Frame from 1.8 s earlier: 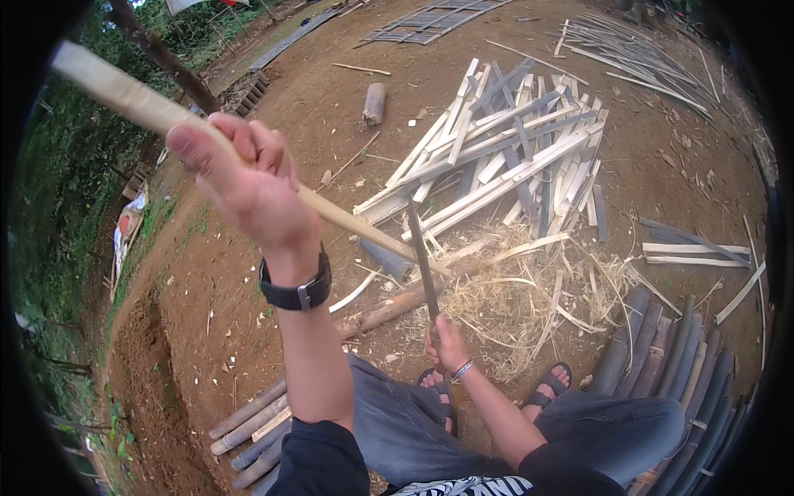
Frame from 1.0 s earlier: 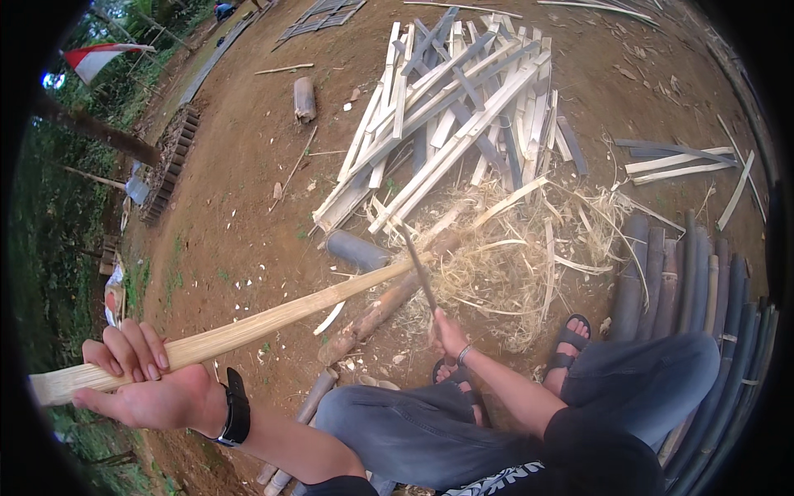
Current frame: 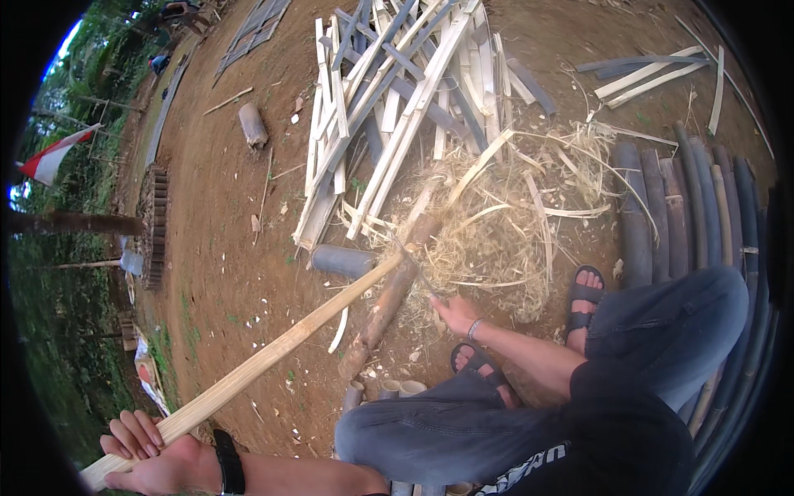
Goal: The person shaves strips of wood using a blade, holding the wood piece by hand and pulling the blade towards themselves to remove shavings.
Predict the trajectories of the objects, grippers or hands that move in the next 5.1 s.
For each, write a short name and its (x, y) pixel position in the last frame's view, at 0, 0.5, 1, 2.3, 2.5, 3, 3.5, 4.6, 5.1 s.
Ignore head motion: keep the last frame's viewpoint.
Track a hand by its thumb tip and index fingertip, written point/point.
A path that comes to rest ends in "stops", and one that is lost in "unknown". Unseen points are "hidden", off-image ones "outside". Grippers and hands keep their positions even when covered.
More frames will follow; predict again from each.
long bamboo strip: (261, 361) (259, 350) (260, 349) (244, 353) (245, 361) (230, 381) (227, 380) (214, 424) (231, 420)
machete: (419, 274) (419, 262) (419, 281) (362, 287) (328, 291) (420, 271) (381, 279) (338, 316) (412, 291)
right hand: (432, 299)/(451, 322) (431, 300)/(449, 320) (433, 302)/(455, 322) (381, 328)/(415, 340) (386, 339)/(414, 360) (438, 304)/(451, 331) (411, 322)/(429, 347) (401, 373)/(418, 369) (428, 340)/(436, 343)

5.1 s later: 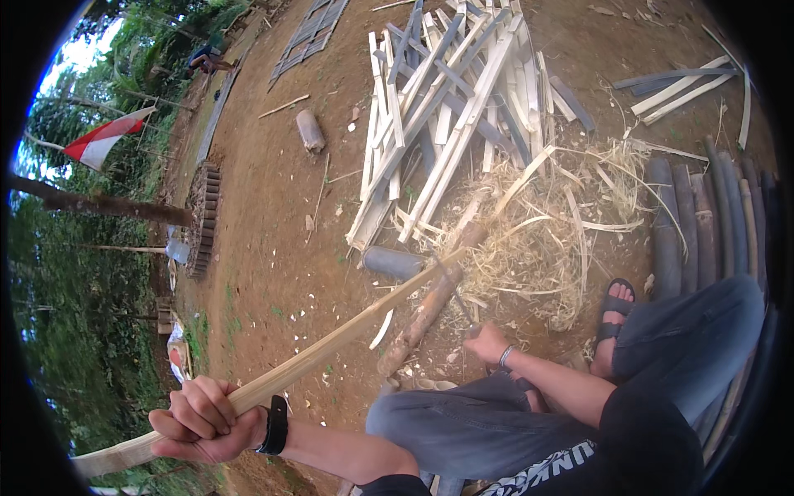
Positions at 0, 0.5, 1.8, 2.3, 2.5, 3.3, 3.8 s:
long bamboo strip: (285, 372) (307, 370) (321, 382) (336, 361) (337, 355) (257, 384) (223, 344)
machete: (455, 293) (464, 279) (459, 299) (428, 300) (463, 276) (432, 273) (449, 258)
left hand: (156, 447)/(189, 433) (166, 460)/(195, 447) (188, 492)/(219, 472) (169, 488)/(214, 470) (164, 487)/(211, 470) (165, 426)/(197, 392) (215, 364)/(261, 335)
right hand: (465, 339)/(473, 342) (463, 340)/(470, 344) (466, 358)/(475, 360) (449, 366)/(457, 368) (467, 337)/(476, 341) (504, 307)/(516, 295) (499, 312)/(504, 340)

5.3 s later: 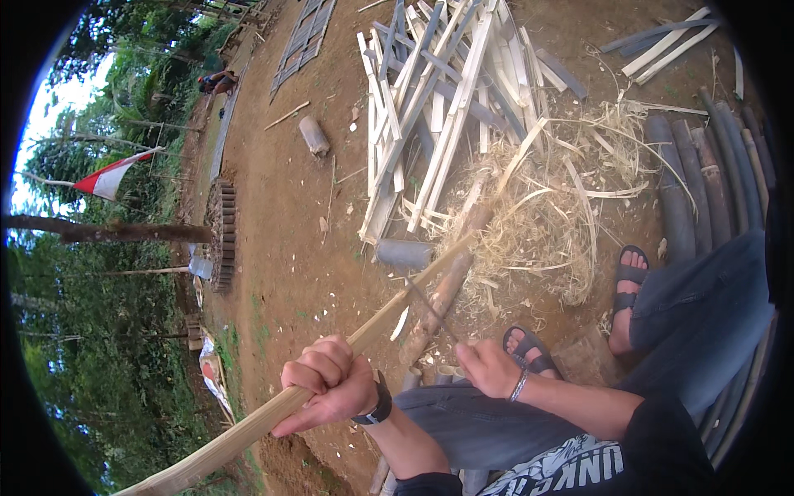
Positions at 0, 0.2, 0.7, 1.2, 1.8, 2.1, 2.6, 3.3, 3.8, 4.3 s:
long bamboo strip: (357, 341) (357, 337) (351, 337) (347, 330) (350, 323) (348, 324) (326, 332) (316, 331) (325, 326) (327, 322)
machete: (432, 310) (447, 276) (434, 291) (463, 270) (474, 251) (473, 258) (474, 253) (449, 274) (449, 263) (436, 278)
left hand: (270, 435)/(317, 388) (269, 430)/(317, 386) (264, 430)/(309, 388) (250, 422)/(291, 384) (253, 414)/(296, 378) (248, 409)/(291, 376) (242, 395)/(278, 368) (244, 387)/(247, 348) (244, 385)/(254, 338) (239, 388)/(270, 359)
right hand: (458, 346)/(466, 369) (470, 324)/(482, 351) (460, 323)/(471, 349) (478, 299)/(494, 323) (493, 285)/(506, 311) (496, 285)/(509, 312) (485, 281)/(500, 310) (469, 293)/(489, 316) (464, 293)/(483, 320) (454, 304)/(478, 323)

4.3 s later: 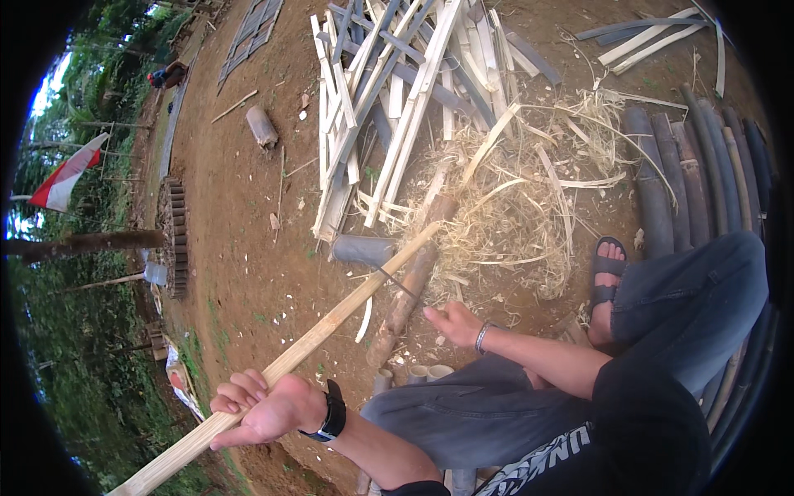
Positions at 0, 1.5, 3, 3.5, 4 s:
long bamboo strip: (288, 361) (286, 363) (202, 388) (204, 373) (234, 363)
machete: (399, 285) (426, 253) (409, 253) (400, 301) (355, 306)
left hand: (210, 450)/(234, 412) (208, 445)/(231, 406) (195, 412)/(230, 375) (180, 408)/(216, 372) (188, 410)/(222, 380)
right hand: (422, 312)/(449, 329) (444, 284)/(465, 309) (451, 303)/(466, 336) (434, 344)/(447, 358) (403, 356)/(431, 362)

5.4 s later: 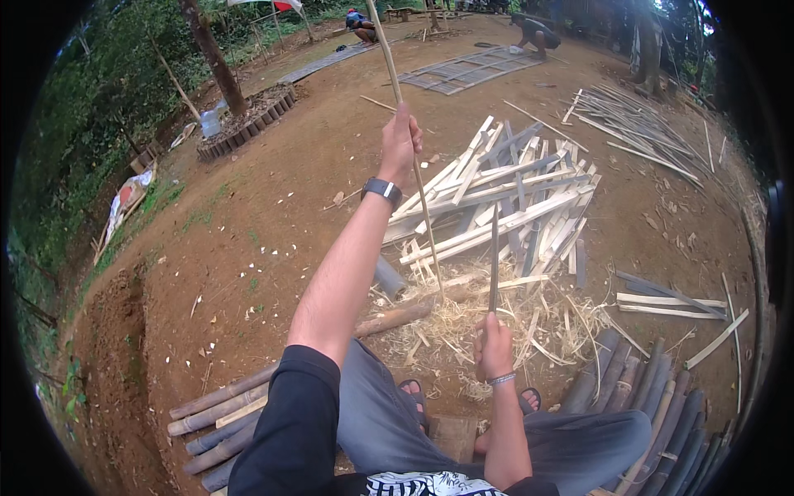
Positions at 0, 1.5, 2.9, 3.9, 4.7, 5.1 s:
long bamboo strip: (411, 151) (377, 163) (350, 155) (270, 184) (292, 255) (270, 272)
machete: (494, 260) (455, 317) (429, 311) (448, 236) (416, 260) (455, 279)
left hand: (399, 105)/(411, 131) (333, 43)/(355, 82) outside/(305, 28) (126, 145)/(202, 164) (147, 272)/(221, 262) (115, 316)/(198, 292)
right hand: (492, 314)/(480, 331) (463, 340)/(458, 359) (436, 332)/(432, 353) (454, 302)/(446, 332) (431, 321)/(430, 352) (455, 316)/(456, 346)

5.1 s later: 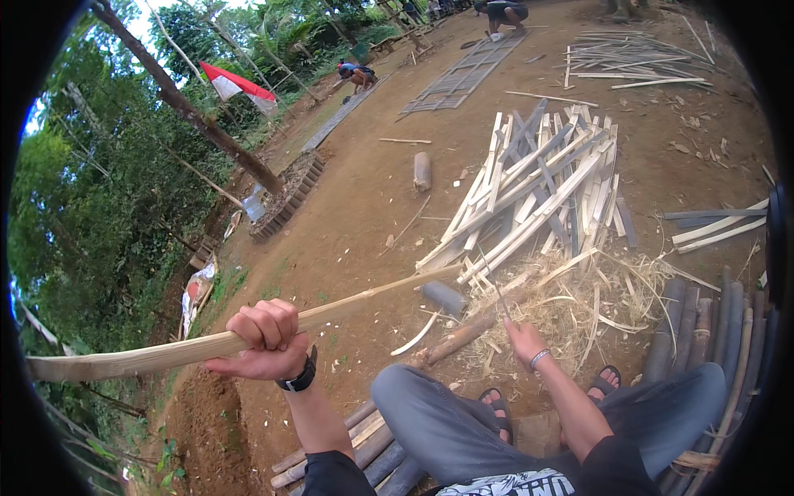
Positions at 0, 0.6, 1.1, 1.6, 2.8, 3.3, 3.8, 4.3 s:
long bamboo strip: (303, 321) (306, 330) (322, 311) (313, 326) (424, 247) (416, 243) (416, 243) (410, 240)
machete: (495, 285) (487, 307) (446, 302) (541, 295) (512, 316) (510, 330) (510, 325) (500, 313)
left hand: (200, 367)/(256, 344) (190, 385)/(251, 360) (224, 335)/(269, 326) (209, 348)/(250, 343) (366, 192)/(390, 204) (368, 193)/(394, 201) (360, 224)/(388, 231) (362, 220)/(387, 228)
right hand: (503, 319)/(514, 346) (498, 334)/(513, 353) (466, 353)/(477, 355) (534, 329)/(539, 336) (516, 355)/(521, 360) (515, 361)/(520, 368) (513, 350)/(519, 368) (507, 341)/(507, 361)

